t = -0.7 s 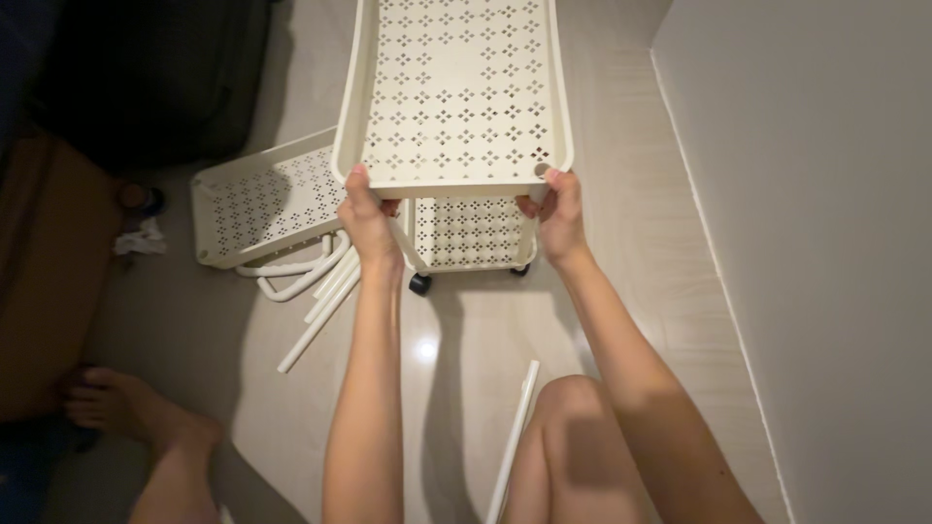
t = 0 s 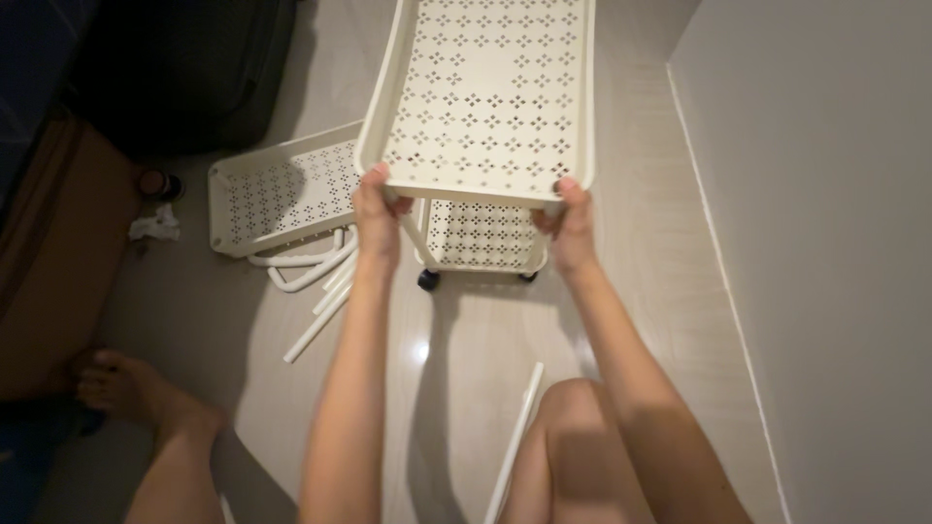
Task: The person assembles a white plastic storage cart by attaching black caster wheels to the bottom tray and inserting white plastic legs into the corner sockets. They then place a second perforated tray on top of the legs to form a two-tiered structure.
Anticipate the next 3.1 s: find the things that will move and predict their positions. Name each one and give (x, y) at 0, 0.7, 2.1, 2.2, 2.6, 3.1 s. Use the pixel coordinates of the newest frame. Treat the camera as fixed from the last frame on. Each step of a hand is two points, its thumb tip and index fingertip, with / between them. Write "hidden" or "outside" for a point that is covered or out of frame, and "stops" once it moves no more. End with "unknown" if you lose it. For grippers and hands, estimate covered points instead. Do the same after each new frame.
white plastic two-tier storage cart: (481, 134) (521, 200) (483, 172) (480, 171) (479, 172) (514, 131)
left hand: (383, 165)/(405, 180) (672, 268)/(664, 236) (601, 230)/(592, 225) (603, 232)/(592, 227) (603, 240)/(594, 236) (455, 191)/(473, 177)
right hand: (565, 180)/(544, 182) (511, 321)/(520, 288) (699, 215)/(621, 202) (685, 203)/(626, 193) (660, 205)/(629, 198) (523, 250)/(555, 222)

